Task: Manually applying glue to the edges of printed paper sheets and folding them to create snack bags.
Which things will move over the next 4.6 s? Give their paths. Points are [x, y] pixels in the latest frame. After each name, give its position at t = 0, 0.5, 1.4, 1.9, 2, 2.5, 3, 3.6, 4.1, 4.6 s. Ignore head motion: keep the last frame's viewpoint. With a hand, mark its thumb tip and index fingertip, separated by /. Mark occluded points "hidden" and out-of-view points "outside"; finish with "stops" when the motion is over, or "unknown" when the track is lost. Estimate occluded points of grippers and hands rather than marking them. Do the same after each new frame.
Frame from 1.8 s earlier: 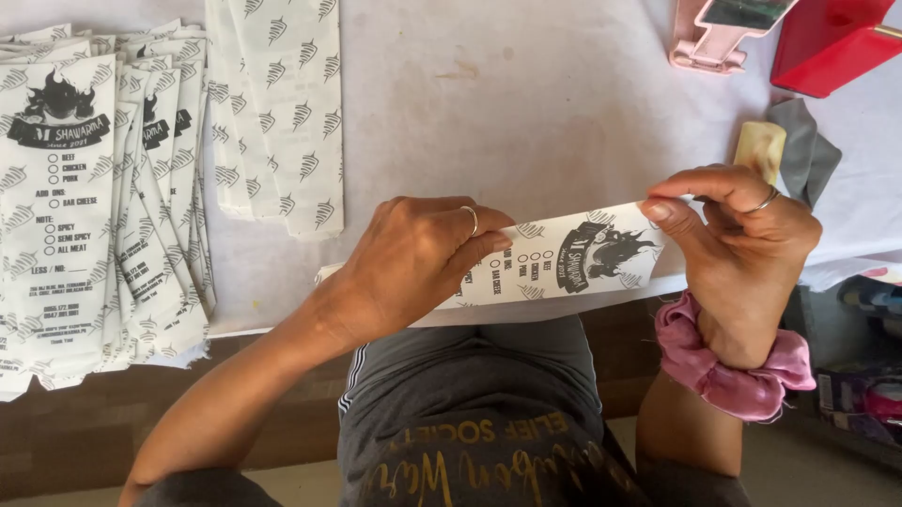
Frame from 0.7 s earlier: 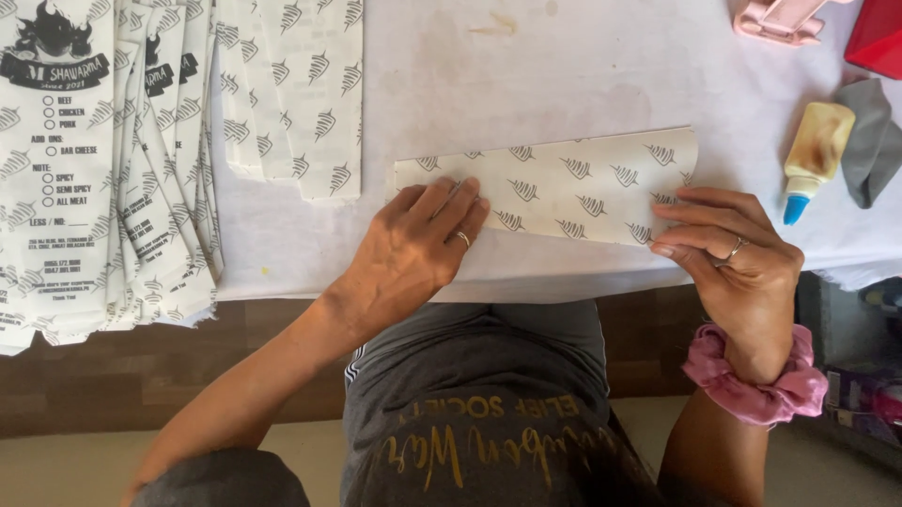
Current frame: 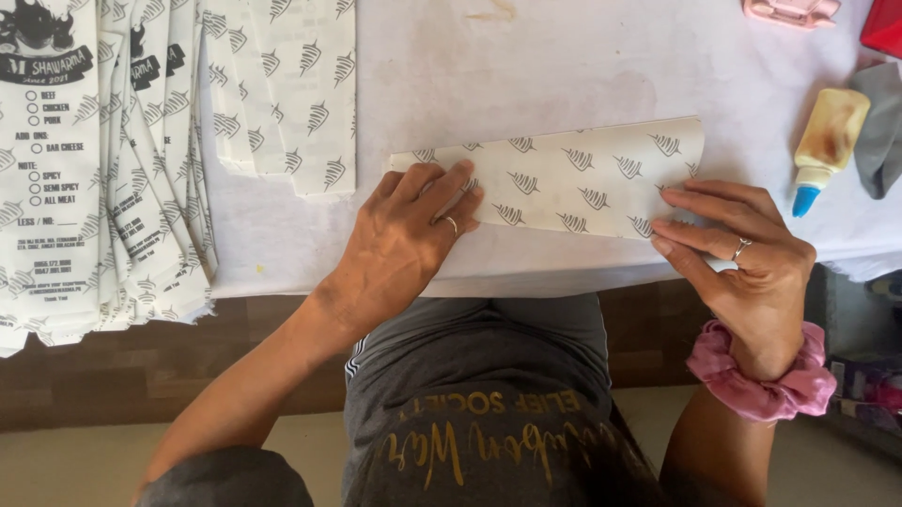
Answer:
left hand: [471, 209]/[470, 195] [473, 213]/[472, 191] [457, 209]/[526, 205] [520, 255]/[521, 206] [540, 263]/[522, 199] [547, 272]/[561, 213] stops
right hand: [656, 233]/[658, 225] [657, 230]/[659, 226] [641, 225]/[661, 229] [640, 226]/[660, 227] [639, 227]/[659, 228] [634, 231]/[654, 230] [641, 214]/[618, 189] [705, 133]/[690, 96] [659, 189]/[643, 176] [621, 191]/[630, 124]

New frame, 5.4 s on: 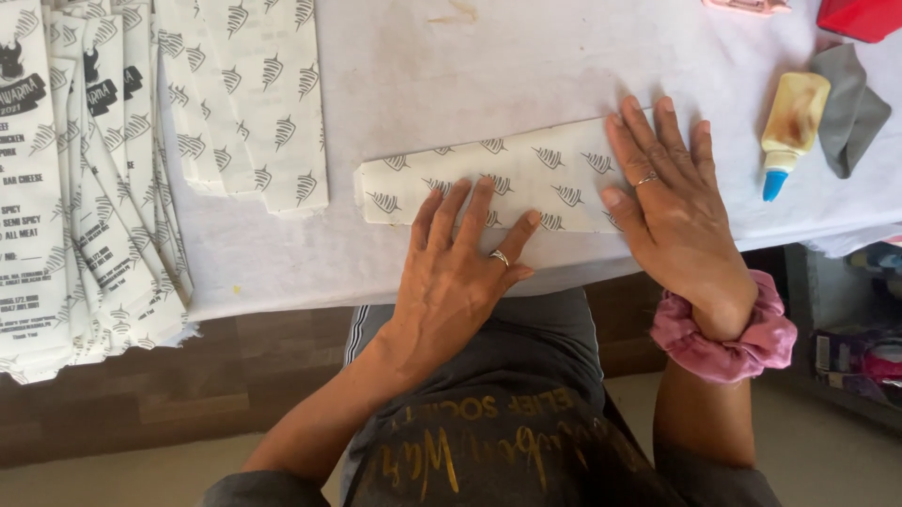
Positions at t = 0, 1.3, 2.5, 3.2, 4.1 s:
white printed paper bag: [521, 176] [523, 180] [499, 187] [507, 188] [529, 184]
left hand: [534, 261]/[532, 215] [499, 176]/[482, 159] [384, 207]/[345, 159] [355, 228]/[381, 217] [534, 189]/[519, 170]
right hand: [607, 192]/[613, 121] [605, 199]/[609, 122] [586, 213]/[629, 113] [579, 218]/[635, 112] [577, 216]/[630, 120]

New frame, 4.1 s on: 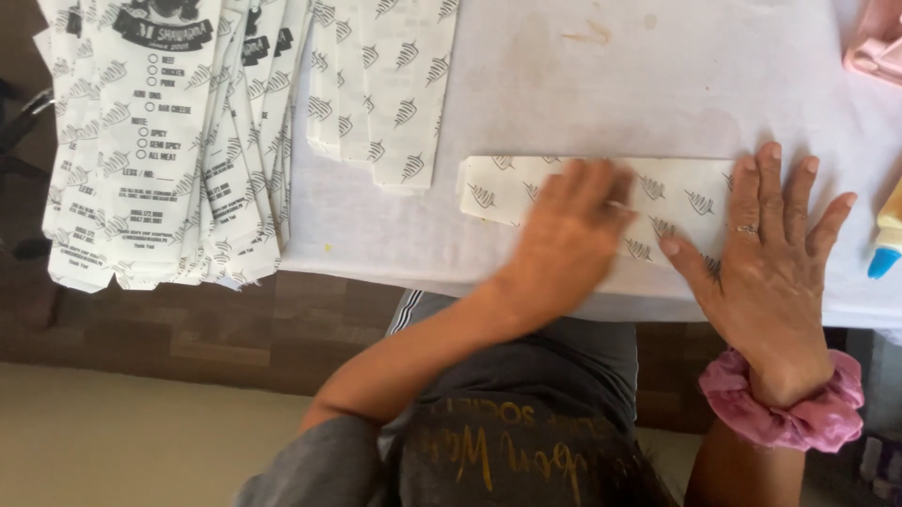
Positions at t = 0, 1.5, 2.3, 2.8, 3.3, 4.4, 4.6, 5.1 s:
white printed paper bag: [627, 206] [640, 196] [728, 213] [670, 145] [672, 146] [685, 148] [677, 153] [654, 138]
glue bottle with blue tip: [892, 223] [892, 223] outside outside outside outside [865, 202] [602, 178]
left hand: [633, 211]/[621, 189] [493, 198]/[478, 146] [660, 234]/[716, 205] [615, 206]/[622, 155] [619, 177]/[615, 165] [631, 125]/[601, 136] [633, 119]/[594, 135] [627, 100]/[577, 106]
right hand: [668, 247]/[751, 163] [622, 291]/[713, 183] outside outside outside outside [849, 182]/[881, 192] [592, 179]/[618, 168]

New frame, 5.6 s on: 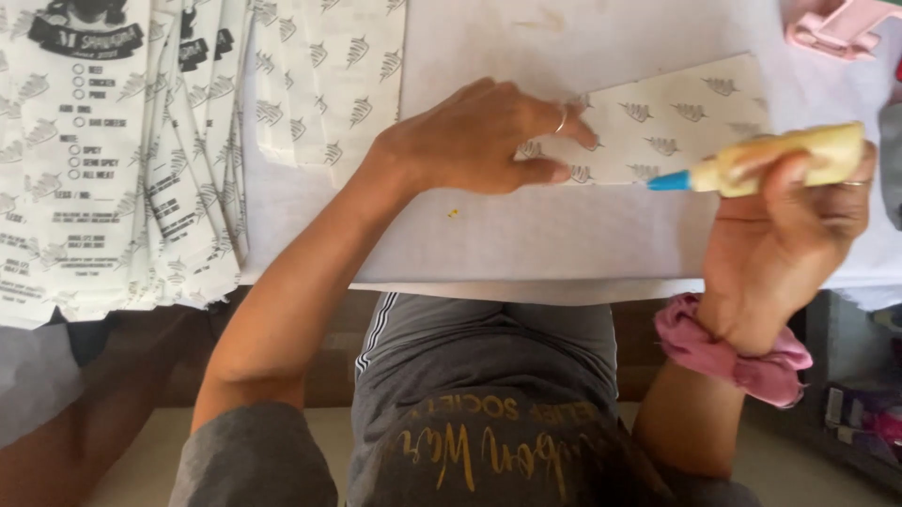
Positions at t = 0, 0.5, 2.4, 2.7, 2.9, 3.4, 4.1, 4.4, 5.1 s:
white printed paper bag: [620, 132] [631, 122] [120, 120] [78, 109] stops
glue bottle with blue tip: [768, 161] [645, 224] hidden hidden [841, 213] [860, 207] [893, 197] [893, 199] [774, 166]
white printed paper bag: [361, 77] [361, 77] [361, 77] [361, 77] [370, 82] [518, 91] [608, 115] [608, 113] [623, 110]
left hand: [563, 175]/[592, 146] [543, 214]/[579, 176] [48, 73]/[67, 105] [145, 91]/[169, 94] [405, 53]/[348, 31] [477, 145]/[498, 106] [530, 149]/[540, 122] [534, 140]/[536, 129] [546, 100]/[529, 104]
right hand: [791, 154]/[832, 128] [658, 215]/[657, 178] unknown

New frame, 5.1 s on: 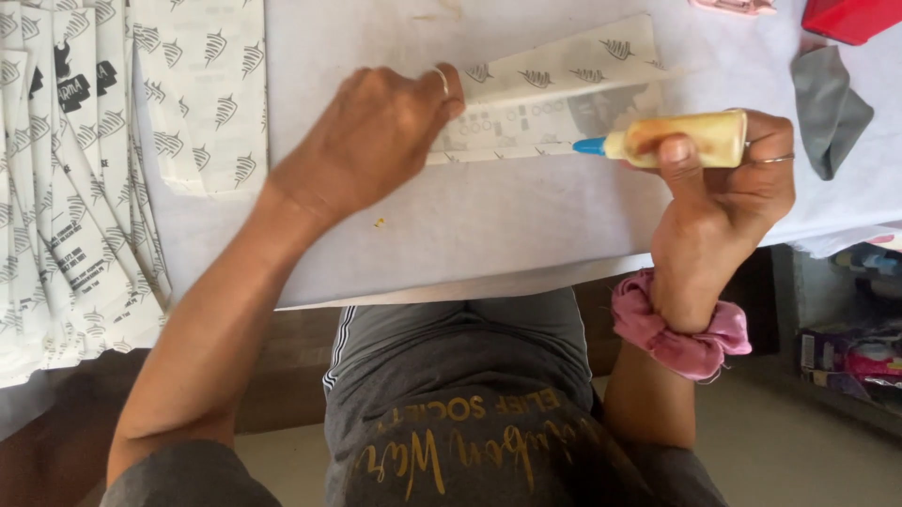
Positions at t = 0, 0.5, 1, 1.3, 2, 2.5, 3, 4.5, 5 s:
glue bottle with blue tip: [671, 142] [670, 141] [770, 136] [666, 135] [469, 136] [592, 197] [641, 189] hidden hidden
white printed paper bag: [524, 101] [533, 107] [532, 100] [521, 96] [504, 86] [520, 107] [519, 107] outside outside
left hand: [452, 99]/[437, 106] [447, 90]/[427, 107] [437, 80]/[424, 106] [438, 68]/[428, 95] [434, 106]/[433, 120] [453, 209]/[466, 158] [437, 212]/[459, 158] outside [295, 54]/[207, 2]
right hand: [675, 133]/[713, 129] [663, 124]/[699, 126] [766, 112]/[799, 127] [657, 118]/[692, 122] [483, 140]/[505, 119] [617, 198]/[609, 169] [674, 178]/[651, 138] unknown

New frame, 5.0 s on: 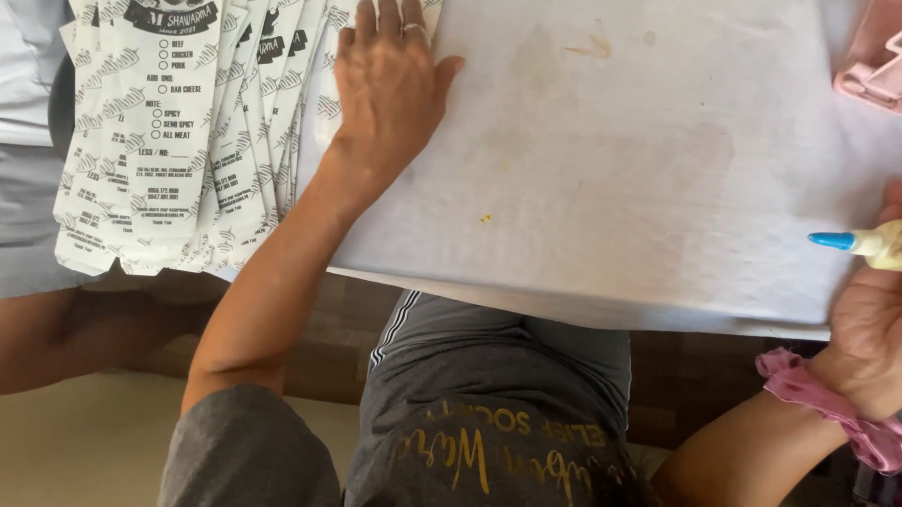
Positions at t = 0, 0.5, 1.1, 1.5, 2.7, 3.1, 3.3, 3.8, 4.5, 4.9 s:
glue bottle with blue tip: hidden [883, 247] outside [899, 234] stops
white printed paper bag: [383, 63] [521, 91] [665, 140] [670, 136] [665, 132] [667, 131] [668, 131] [665, 132] [658, 132] [657, 131]
left hand: [456, 58]/[404, 1] [488, 150]/[497, 127] [587, 167]/[589, 150] [570, 148]/[566, 157] [562, 142]/[566, 155] [561, 141]/[568, 154] [562, 139]/[569, 153] [574, 154]/[616, 157] [598, 180]/[620, 168] [629, 215]/[631, 170]

